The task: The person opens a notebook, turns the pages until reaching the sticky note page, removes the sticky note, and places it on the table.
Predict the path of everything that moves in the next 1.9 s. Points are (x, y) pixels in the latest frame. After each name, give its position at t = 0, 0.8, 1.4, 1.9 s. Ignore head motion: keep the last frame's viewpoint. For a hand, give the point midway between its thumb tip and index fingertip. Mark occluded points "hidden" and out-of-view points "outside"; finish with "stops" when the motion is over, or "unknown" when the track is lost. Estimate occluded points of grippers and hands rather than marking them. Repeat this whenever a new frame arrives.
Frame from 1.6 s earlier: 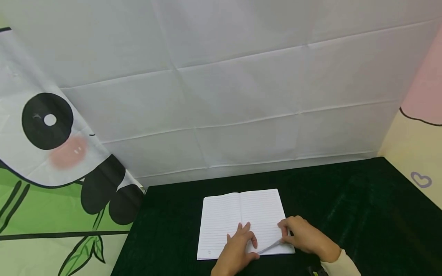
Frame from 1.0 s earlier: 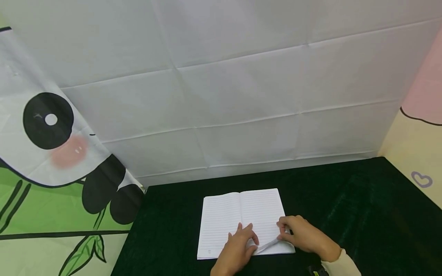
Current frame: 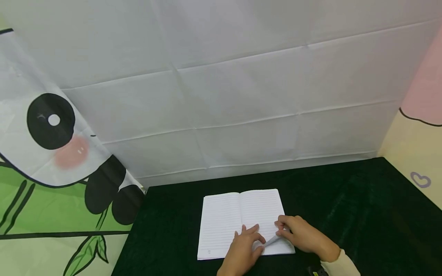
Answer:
left hand: (257, 245) (252, 240) (227, 222) (204, 226)
right hand: (269, 231) (269, 225) (278, 241) (278, 242)

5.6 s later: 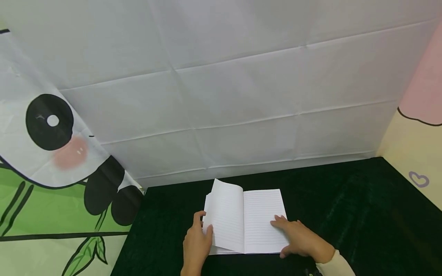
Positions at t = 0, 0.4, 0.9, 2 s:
left hand: (202, 219) (199, 225) (208, 231) (260, 248)
right hand: (270, 238) (268, 249) (272, 239) (276, 241)

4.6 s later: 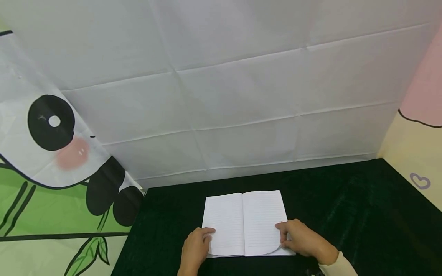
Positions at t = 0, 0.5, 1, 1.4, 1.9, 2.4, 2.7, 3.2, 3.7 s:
light blue sticky note: hidden hidden hidden hidden (265, 213) (265, 213) (265, 213) (259, 211) (264, 195)
left hand: (206, 233) (205, 236) (236, 240) (250, 246) (239, 231) (213, 219) (206, 231) (206, 236) (210, 236)
right hand: (275, 243) (274, 236) (271, 226) (265, 221) (268, 218) (267, 229) (267, 231) (258, 214) (267, 196)

